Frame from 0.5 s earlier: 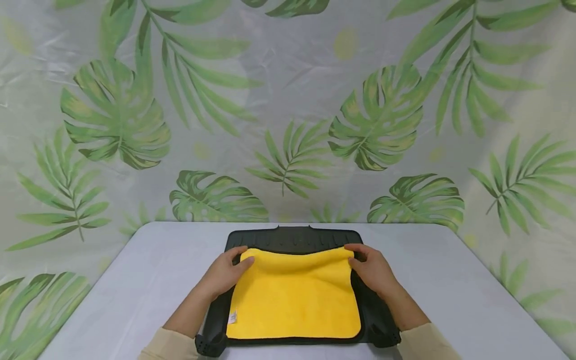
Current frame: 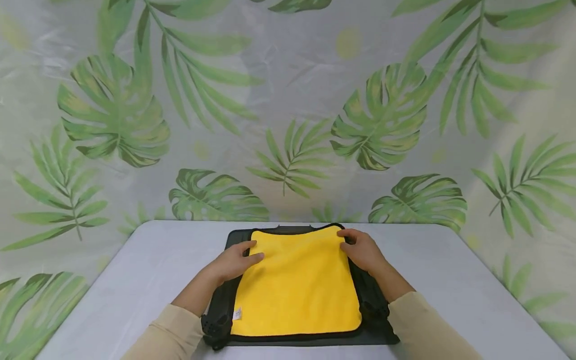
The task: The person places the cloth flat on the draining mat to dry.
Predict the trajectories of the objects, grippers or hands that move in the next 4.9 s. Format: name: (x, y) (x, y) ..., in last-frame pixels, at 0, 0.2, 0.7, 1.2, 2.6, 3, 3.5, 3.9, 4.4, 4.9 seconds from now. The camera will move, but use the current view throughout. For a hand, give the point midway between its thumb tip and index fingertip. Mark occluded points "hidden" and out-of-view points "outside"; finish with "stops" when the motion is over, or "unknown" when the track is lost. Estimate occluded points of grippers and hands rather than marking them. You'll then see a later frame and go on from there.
left hand: (263, 244) (260, 237) (254, 275) (257, 294) (244, 300) (254, 299) (251, 299) (252, 301) (247, 303) (247, 302)
right hand: (342, 239) (340, 236) (346, 270) (350, 283) (354, 299) (344, 299) (347, 297) (349, 302) stops

